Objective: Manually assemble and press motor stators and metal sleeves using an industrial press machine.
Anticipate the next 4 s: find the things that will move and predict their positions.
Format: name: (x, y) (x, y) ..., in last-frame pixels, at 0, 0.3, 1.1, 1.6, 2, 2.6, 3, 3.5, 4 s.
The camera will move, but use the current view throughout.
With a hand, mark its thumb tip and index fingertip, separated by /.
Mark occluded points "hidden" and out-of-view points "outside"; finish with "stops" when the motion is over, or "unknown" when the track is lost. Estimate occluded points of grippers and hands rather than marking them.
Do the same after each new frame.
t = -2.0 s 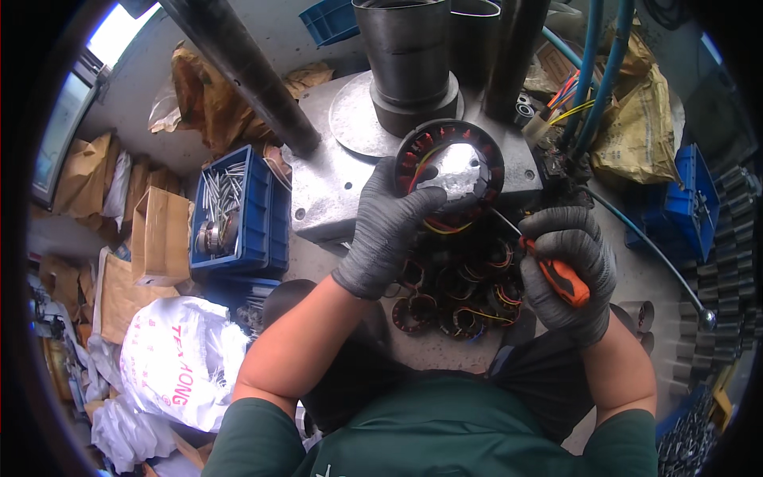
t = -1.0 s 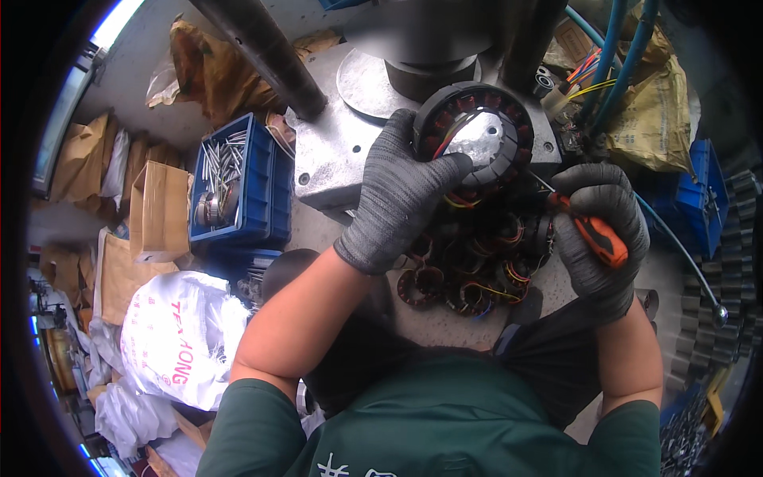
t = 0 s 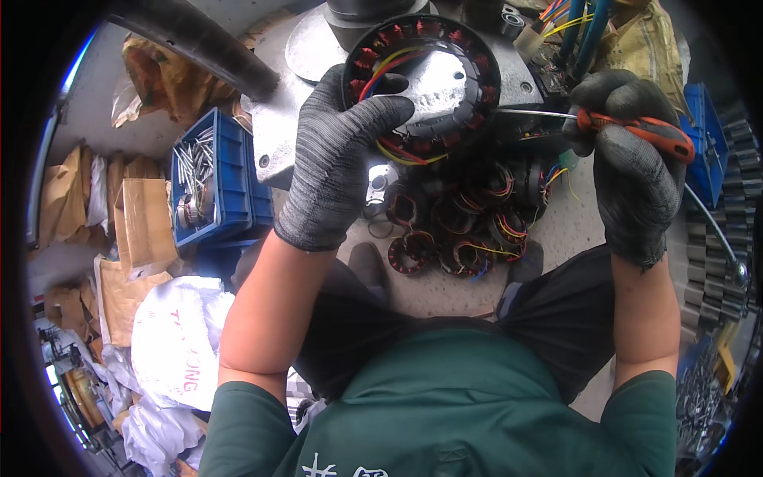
ring-shaped motor stator with colored wires: (421, 88) (422, 87) (433, 91) (443, 147) (452, 155) (448, 156) (453, 151) (467, 129) (466, 129)
orange-handled screwdriver: (594, 122) (602, 120) (596, 100) (541, 149) (535, 157) (497, 162) (590, 137) (573, 108) (545, 124)
left hand: (402, 104)/(393, 75) (410, 103)/(394, 70) (412, 117)/(395, 73) (430, 152)/(424, 114) (440, 155)/(438, 120) (455, 175)/(449, 134) (437, 162)/(432, 120) (430, 143)/(427, 102) (432, 132)/(411, 38)
right hand: (618, 144)/(608, 94) (628, 147)/(623, 97) (616, 119)/(614, 82) (529, 165)/(551, 137) (519, 166)/(535, 145) (487, 157)/(491, 141) (570, 145)/(592, 128) (551, 106)/(541, 93) (521, 132)/(507, 141)

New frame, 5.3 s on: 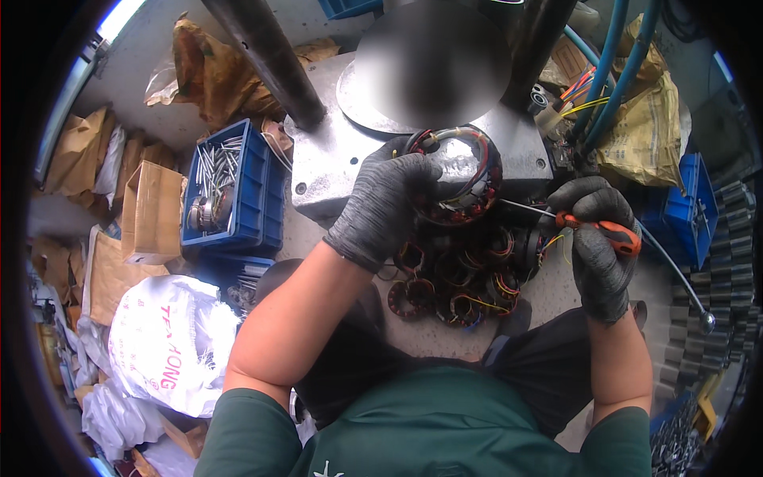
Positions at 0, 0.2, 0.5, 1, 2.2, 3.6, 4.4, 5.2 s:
ring-shaped motor stator with colored wires: (453, 174) (456, 176) (461, 182) (479, 196) (450, 173) (462, 176) (462, 179) (458, 174)
orange-handled screwdriver: (570, 222) (555, 225) (541, 224) (555, 210) (539, 223) (513, 244) (535, 232) (521, 237)
left hand: (434, 167)/(438, 147) (446, 177)/(443, 150) (456, 184)/(449, 151) (466, 206)/(462, 160) (433, 173)/(437, 144) (458, 187)/(443, 143) (454, 190)/(444, 146) (446, 184)/(437, 142)
right hand: (578, 232)/(576, 207) (553, 234)/(556, 212) (533, 234)/(539, 215) (547, 198)/(540, 208) (565, 228)/(548, 208) (500, 254)/(510, 239) (511, 241)/(515, 226) (531, 229)/(525, 222)

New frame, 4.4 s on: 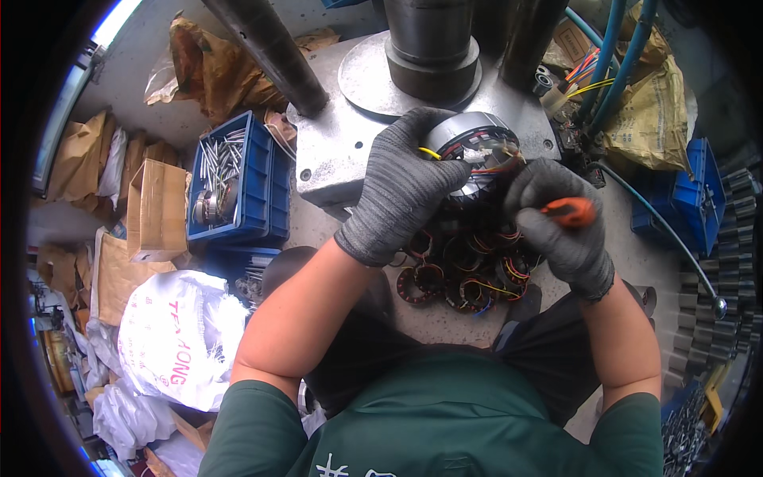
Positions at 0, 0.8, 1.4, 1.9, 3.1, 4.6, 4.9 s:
ring-shaped motor stator with colored wires: (472, 159) (468, 154) (463, 151) (450, 142) (447, 144) (433, 130) (431, 128)
orange-handled screwdriver: (548, 211) (534, 215) (532, 214) (552, 191) (525, 222) (538, 155) (538, 134)
left hand: (464, 169)/(452, 126) (455, 163)/(445, 122) (451, 159)/(441, 119) (426, 139)/(433, 124) (425, 141)/(426, 133) (405, 129)/(407, 128) (402, 126)/(405, 125)
right hand: (524, 220)/(527, 205) (545, 207)/(538, 200) (542, 207)/(533, 201) (545, 193)/(552, 178) (517, 232)/(526, 217) (530, 154)/(527, 149) (510, 149)/(516, 144)

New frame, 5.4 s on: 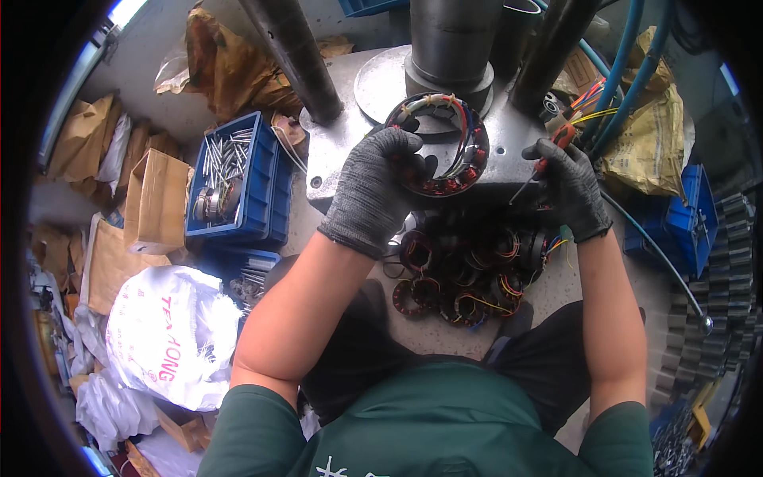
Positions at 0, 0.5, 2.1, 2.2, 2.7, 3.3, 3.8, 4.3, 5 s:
ring-shaped motor stator with colored wires: (436, 144) (439, 144) (462, 140) (463, 142) (463, 147) (470, 150) (481, 161) (477, 154) (466, 147)
orange-handled screwdriver: (544, 163) (559, 138) (538, 217) (537, 218) (530, 214) (541, 219) (551, 232) (548, 230) (523, 216)
left hand: (410, 140)/(411, 139) (413, 138)/(412, 143) (431, 149)/(447, 130) (432, 148)/(448, 131) (432, 152)/(449, 137) (449, 156)/(454, 120) (464, 167)/(465, 124) (451, 159)/(463, 140) (436, 152)/(454, 131)
right hand: (543, 141)/(536, 151) (547, 134)/(543, 138) (536, 234)/(542, 211) (535, 237)/(544, 212) (533, 235)/(537, 206) (555, 242)/(551, 208) (563, 257)/(558, 222) (545, 251)/(550, 229) (540, 242)/(535, 207)

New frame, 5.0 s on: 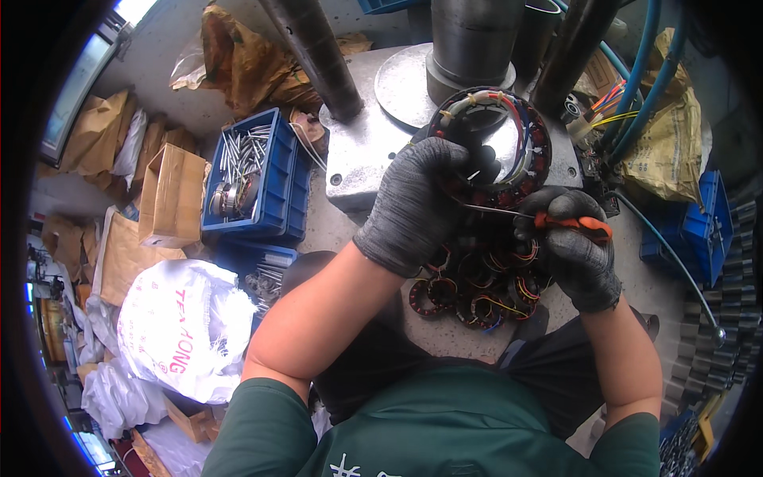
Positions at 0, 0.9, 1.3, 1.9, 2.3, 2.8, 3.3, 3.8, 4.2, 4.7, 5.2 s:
ring-shaped motor stator with colored wires: (489, 149) (501, 152) (497, 148) (510, 161) (518, 169) (520, 172) (506, 160) (507, 163) (504, 159) stops
orange-handled screwdriver: (545, 221) (569, 229) (561, 247) (558, 233) (563, 245) (567, 247) (562, 249) (572, 252) (567, 225) (552, 254) (565, 242)
left hand: (458, 153)/(476, 132) (480, 162)/(478, 117) (471, 162)/(473, 116) (487, 181)/(479, 120) (495, 192)/(492, 127) (495, 194)/(494, 129) (482, 170)/(481, 120) (484, 176)/(480, 121) (480, 171)/(478, 123) stops
right hand: (561, 248)/(557, 212) (578, 253)/(578, 217) (577, 273)/(577, 235) (563, 260)/(565, 221) (557, 268)/(567, 237) (565, 266)/(573, 238) (561, 267)/(569, 238) (566, 259)/(571, 235) (563, 231)/(572, 208) (556, 261)/(552, 227) (573, 226)/(564, 211)

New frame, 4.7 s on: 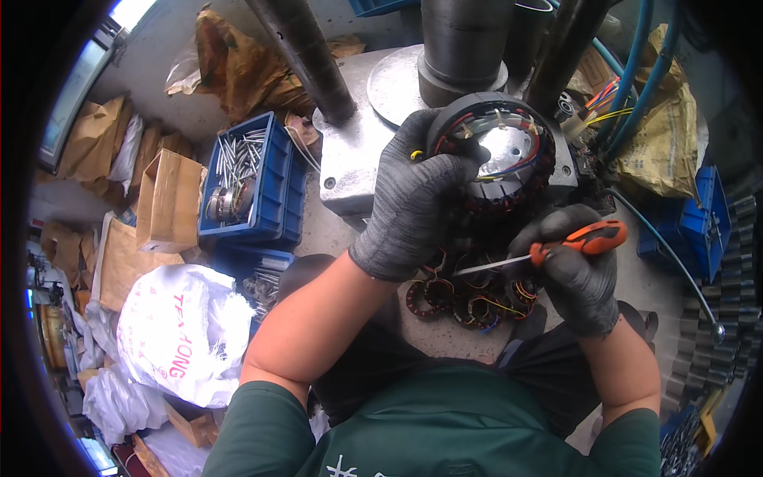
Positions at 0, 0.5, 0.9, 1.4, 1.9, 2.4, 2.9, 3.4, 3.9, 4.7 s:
ring-shaped motor stator with colored wires: (490, 154) (489, 154) (477, 139) (513, 159) (509, 185) (495, 148) (496, 146) (499, 150) (500, 151) (513, 156)
orange-handled screwdriver: (544, 253) (556, 240) (593, 205) (588, 188) (582, 178) (623, 190) (582, 221) (583, 215) (580, 214) (567, 238)
left hand: (468, 167)/(464, 118) (469, 168)/(463, 120) (451, 139)/(465, 115) (513, 169)/(503, 125) (499, 185)/(491, 182) (475, 160)/(467, 154) (479, 158)/(477, 153) (480, 159)/(478, 153) (481, 159)/(476, 151) (485, 167)/(474, 148)
right hand: (547, 260)/(543, 225) (564, 224)/(555, 209) (582, 201)/(572, 173) (549, 186)/(548, 154) (543, 191)/(554, 154) (635, 180)/(617, 167) (578, 240)/(586, 210) (589, 240)/(591, 202) (588, 238)/(587, 201) (555, 251)/(561, 226)

